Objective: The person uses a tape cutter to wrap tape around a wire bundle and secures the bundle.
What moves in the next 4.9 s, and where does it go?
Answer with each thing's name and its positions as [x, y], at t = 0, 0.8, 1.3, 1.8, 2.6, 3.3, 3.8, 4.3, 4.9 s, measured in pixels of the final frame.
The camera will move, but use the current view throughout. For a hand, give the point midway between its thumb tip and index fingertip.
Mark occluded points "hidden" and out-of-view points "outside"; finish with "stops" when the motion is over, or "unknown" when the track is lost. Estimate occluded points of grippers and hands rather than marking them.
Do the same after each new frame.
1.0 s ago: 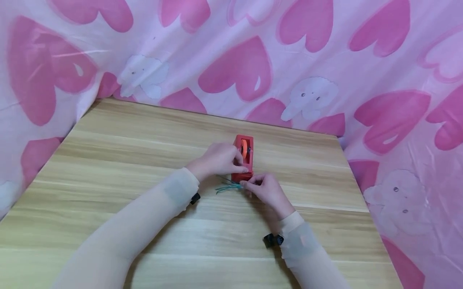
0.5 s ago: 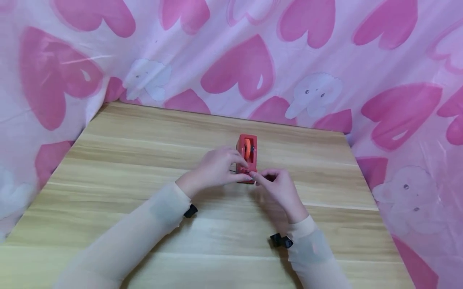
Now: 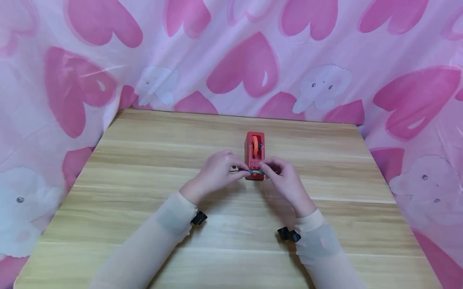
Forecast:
right hand: [260, 165] [255, 172] [256, 171] [256, 173] [257, 177] [258, 174] stops

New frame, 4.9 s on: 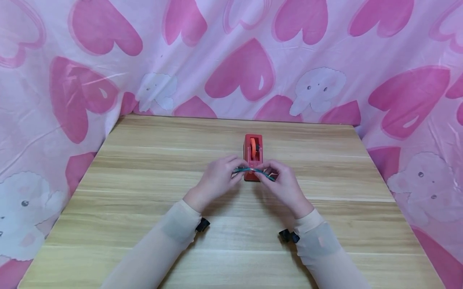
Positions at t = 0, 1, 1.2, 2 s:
green and black wire bundle: [253, 170] [250, 175] [249, 174] [251, 182]
left hand: [248, 171] [249, 176] [246, 171] [241, 179]
right hand: [257, 173] [254, 177] [255, 177] [259, 184]

